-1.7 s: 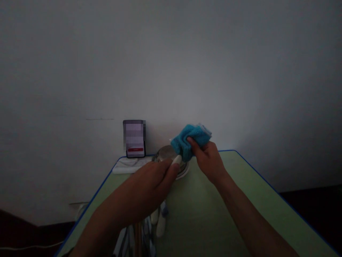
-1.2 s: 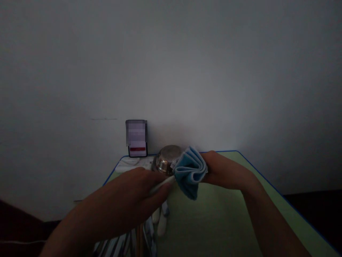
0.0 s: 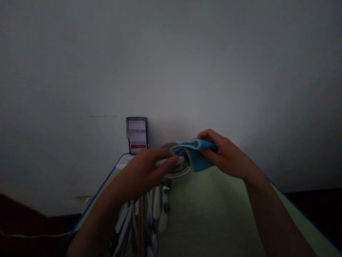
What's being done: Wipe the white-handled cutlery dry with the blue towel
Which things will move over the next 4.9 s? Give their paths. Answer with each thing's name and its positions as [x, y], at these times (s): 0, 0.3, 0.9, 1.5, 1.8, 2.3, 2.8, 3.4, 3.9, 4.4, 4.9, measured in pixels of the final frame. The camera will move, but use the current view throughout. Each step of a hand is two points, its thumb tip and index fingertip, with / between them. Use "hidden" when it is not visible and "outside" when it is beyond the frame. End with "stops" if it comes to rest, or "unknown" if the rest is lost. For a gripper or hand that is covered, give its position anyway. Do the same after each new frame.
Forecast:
white-handled fork: [176, 160] [175, 178] [172, 165] [172, 165] [175, 160] [181, 169] [181, 169] [184, 168] [179, 167] stops
blue towel: [196, 153] [205, 153] [193, 147] [216, 170] [194, 170] [206, 191] [207, 192] [209, 192] [216, 187] [211, 187] [211, 187]
left hand: [178, 161]/[174, 170] [174, 176]/[171, 184] [168, 163]/[161, 178] [174, 163]/[165, 178] [177, 161]/[167, 175] [176, 170]/[173, 181] [176, 169]/[172, 179] [181, 169]/[175, 179] [175, 169]/[172, 178] [178, 169]/[172, 178] [176, 168]/[171, 175]
right hand: [198, 148]/[196, 141] [209, 134]/[210, 133] [203, 140]/[211, 137] [202, 140]/[205, 138] [189, 157]/[183, 161] [187, 173]/[184, 173] [190, 178]/[184, 171] [192, 172]/[187, 171] [199, 166]/[200, 169] [195, 164]/[192, 166] [198, 163]/[193, 165]

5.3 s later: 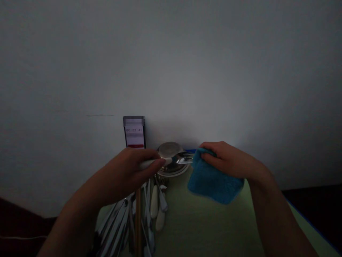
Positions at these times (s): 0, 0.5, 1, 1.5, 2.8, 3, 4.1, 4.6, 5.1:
white-handled fork: [167, 161] [169, 164] [169, 166] [168, 165] [167, 167] [167, 166] [166, 165] [166, 165] [164, 170]
blue towel: [213, 179] [209, 180] [211, 183] [209, 183] [209, 186] [209, 186] [207, 186] [207, 185] [208, 155]
left hand: [167, 164]/[163, 171] [169, 166]/[166, 172] [168, 168]/[166, 175] [165, 167]/[164, 175] [162, 167]/[157, 178] [161, 166]/[155, 178] [161, 165]/[156, 177] [161, 164]/[156, 176] [164, 168]/[160, 177]
right hand: [201, 156]/[199, 161] [197, 156]/[201, 164] [199, 160]/[198, 165] [198, 161]/[199, 167] [198, 164]/[194, 167] [198, 164]/[194, 167] [199, 165]/[195, 168] [200, 162]/[198, 166] [211, 133]/[209, 144]

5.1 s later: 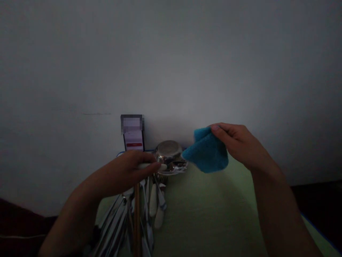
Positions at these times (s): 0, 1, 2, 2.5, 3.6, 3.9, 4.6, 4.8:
white-handled fork: [162, 167] [170, 166] [167, 162] [166, 162] [168, 158] [171, 162] [172, 157] [174, 151]
blue towel: [207, 151] [193, 170] [194, 169] [193, 172] [190, 170] [190, 173] [215, 174] [200, 165]
left hand: [162, 166]/[158, 175] [173, 170]/[170, 174] [170, 165]/[164, 171] [169, 165]/[163, 171] [170, 162]/[163, 167] [173, 166]/[168, 169] [174, 160]/[172, 156] [175, 155]/[171, 152]
right hand: [210, 129]/[208, 141] [180, 138]/[172, 138] [188, 155]/[185, 143] [193, 175]/[177, 158] [185, 172]/[175, 152] [179, 168]/[181, 164] [201, 157]/[196, 158] [189, 146]/[191, 153]

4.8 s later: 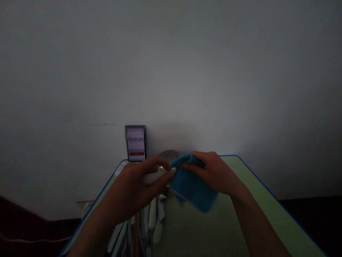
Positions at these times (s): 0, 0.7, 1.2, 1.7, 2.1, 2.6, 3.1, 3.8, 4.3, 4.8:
white-handled fork: [170, 172] [168, 184] [171, 181] [171, 166] [175, 174] [175, 166] [170, 171] [170, 177] [169, 173] [173, 176]
blue towel: [193, 184] [192, 205] [196, 193] [191, 188] [196, 187] [194, 183] [192, 200] [192, 197] [191, 189] [193, 190]
left hand: [171, 176]/[169, 172] [159, 176]/[163, 181] [151, 190]/[164, 175] [150, 169]/[153, 155] [153, 182]/[157, 169] [155, 172]/[152, 164] [158, 177]/[161, 167] [164, 186]/[163, 179] [164, 183]/[155, 183] [167, 185]/[160, 186]
right hand: [184, 166]/[187, 172] [178, 184]/[178, 185] [190, 177]/[187, 176] [188, 168]/[185, 170] [188, 174]/[190, 174] [188, 166]/[183, 164] [180, 169]/[189, 176] [182, 179]/[180, 176] [189, 174]/[180, 169] [183, 174]/[183, 168]

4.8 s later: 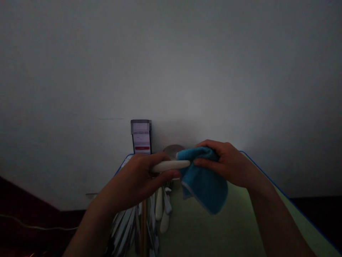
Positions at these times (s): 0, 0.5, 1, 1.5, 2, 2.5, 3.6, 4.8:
white-handled fork: [183, 164] [183, 162] [187, 154] [181, 160] [180, 162] [182, 162] [181, 169] [175, 157]
blue towel: [204, 179] [201, 171] [208, 164] [204, 173] [207, 167] [206, 173] [204, 163] [210, 164]
left hand: [177, 173]/[169, 174] [173, 170]/[174, 159] [164, 165]/[170, 151] [175, 168]/[178, 155] [177, 170]/[178, 155] [178, 170]/[183, 159] [163, 193]/[170, 179] [155, 171]/[162, 160]
right hand: [194, 162]/[193, 157] [198, 162]/[194, 153] [205, 147]/[203, 144] [197, 151]/[195, 155] [202, 150]/[202, 141] [199, 153]/[200, 161] [203, 158]/[200, 152] [212, 148]/[207, 155]

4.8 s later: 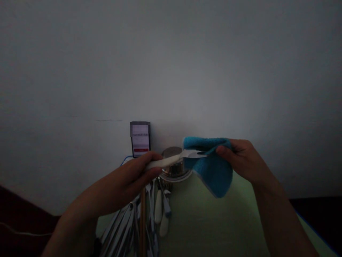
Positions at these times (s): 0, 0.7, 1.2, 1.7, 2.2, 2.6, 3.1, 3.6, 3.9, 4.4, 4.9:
white-handled fork: [177, 158] [178, 163] [179, 161] [179, 161] [176, 154] [175, 157] [180, 160] [181, 166] [179, 164] [178, 162] [179, 159]
blue towel: [212, 164] [220, 152] [209, 170] [205, 186] [202, 159] [201, 160] [201, 181] [211, 195] [212, 190] [208, 188] [209, 184]
left hand: [156, 172]/[163, 162] [161, 170]/[165, 160] [164, 165]/[167, 158] [164, 163]/[166, 157] [164, 162]/[164, 157] [164, 163]/[165, 159] [165, 162]/[169, 157] [162, 163]/[169, 155] [160, 163]/[165, 155] [162, 163]/[165, 154] [165, 164]/[166, 156]
right hand: [213, 148]/[208, 156] [238, 124]/[233, 145] [207, 145]/[192, 143] [199, 162]/[186, 157] [204, 146]/[204, 142] [205, 153]/[202, 148] [195, 170]/[198, 168] [208, 180]/[196, 176] [207, 177]/[200, 175] [199, 174]/[198, 173] [202, 162]/[199, 166]

